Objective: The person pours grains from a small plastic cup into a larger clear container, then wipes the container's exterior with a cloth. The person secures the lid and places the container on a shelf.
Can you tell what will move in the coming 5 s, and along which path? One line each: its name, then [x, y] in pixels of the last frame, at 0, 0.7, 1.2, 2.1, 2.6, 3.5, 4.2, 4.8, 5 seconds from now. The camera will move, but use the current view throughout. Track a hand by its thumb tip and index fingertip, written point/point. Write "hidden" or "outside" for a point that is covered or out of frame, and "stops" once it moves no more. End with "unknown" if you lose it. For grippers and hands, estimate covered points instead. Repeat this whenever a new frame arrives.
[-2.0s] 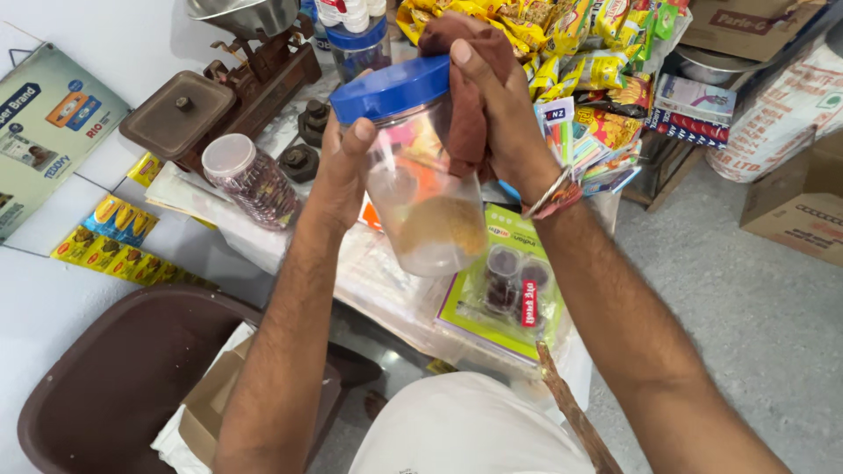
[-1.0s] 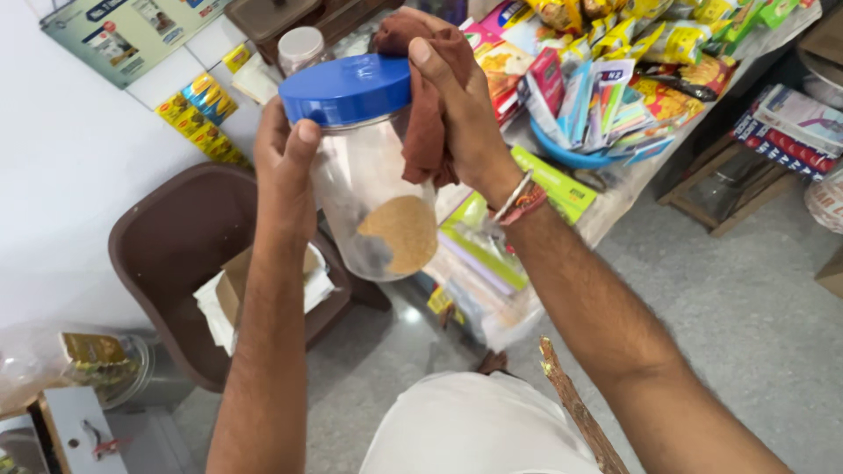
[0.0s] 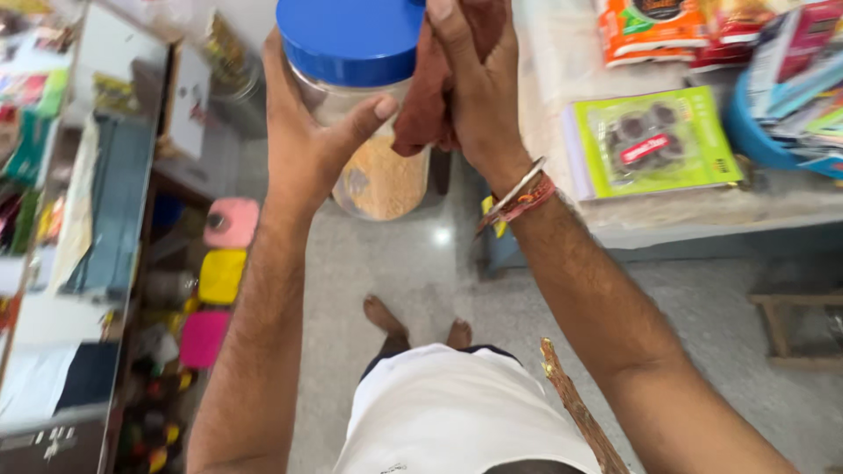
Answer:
clear jar with blue lid: [366, 99] [142, 327] [171, 308] [264, 320] [264, 317] [260, 374] [237, 391] [228, 393] [228, 393]
reddish-brown cloth: [435, 72] [192, 311] [202, 306] [275, 312] [272, 319] [274, 366] [261, 388] [265, 383] [264, 380]
left hand: [378, 97]/[308, 22] [130, 363]/[64, 276] [199, 327]/[111, 290] [277, 333]/[235, 315] [278, 325]/[238, 317] [268, 386]/[234, 365] [245, 388]/[205, 393] [200, 382]/[193, 385] [190, 392]/[177, 392]
right hand: [444, 6]/outside [152, 263]/[167, 260] [179, 290]/[196, 250] [265, 304]/[267, 289] [256, 307]/[264, 309] [251, 362]/[250, 360] [244, 390]/[234, 370] [241, 395]/[223, 390] [245, 394]/[230, 390]

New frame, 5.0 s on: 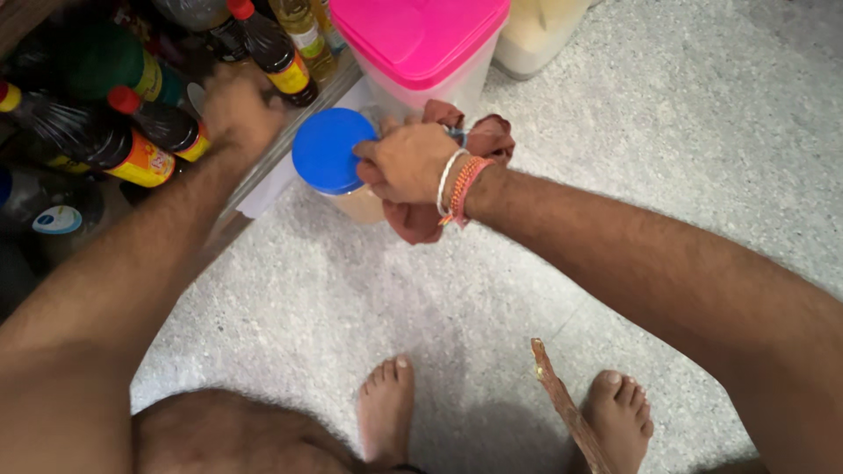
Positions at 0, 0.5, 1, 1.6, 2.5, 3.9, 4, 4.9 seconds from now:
reddish-brown cloth: [431, 195] [424, 201] [425, 205] [425, 208] [425, 208] [421, 210] stops
jar with dark green lid and yellow label: [116, 67] [116, 67] [127, 32] [209, 10] outside outside outside hidden
left hand: [278, 106]/[260, 85] [139, 44]/[92, 21] [128, 10]/outside [228, 33]/outside outside outside outside [170, 59]/[119, 14]

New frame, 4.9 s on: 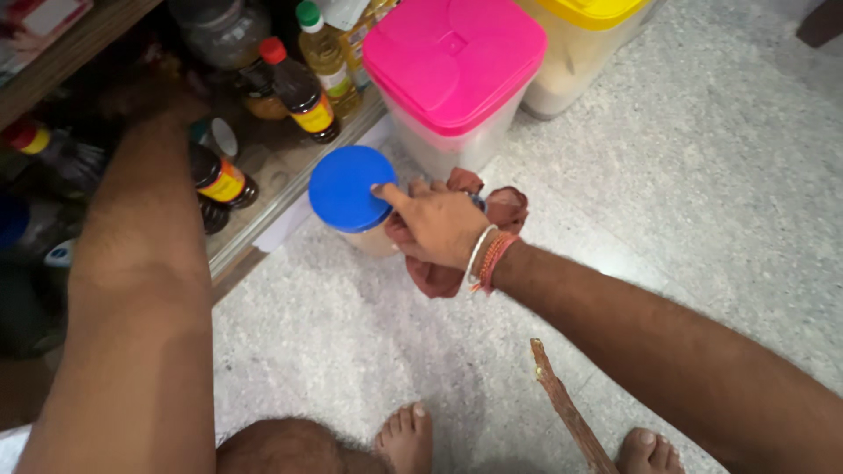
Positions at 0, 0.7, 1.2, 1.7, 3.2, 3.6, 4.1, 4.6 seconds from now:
clear jar with blue lid: [360, 200] [360, 200] [360, 200] [360, 200] [358, 198] [299, 170] [235, 116] [225, 109]
reddish-brown cloth: [448, 257] [447, 258] [442, 266] [420, 233] [510, 305] [503, 308] stops
small jar with teal lid: [211, 136] [234, 128] [232, 123] [336, 201] [459, 248] [454, 241] stops
left hand: [199, 96]/[153, 53] [242, 104]/[161, 38] [242, 93]/[139, 34] [346, 161]/[294, 80] [396, 230]/[306, 202] [352, 198]/[261, 193] [287, 139]/[197, 151] [288, 154]/[240, 175]
right hand: [396, 239]/[378, 189] [399, 244]/[379, 189] [392, 237]/[377, 190] [371, 205]/[399, 91] [457, 288]/[472, 205] stops

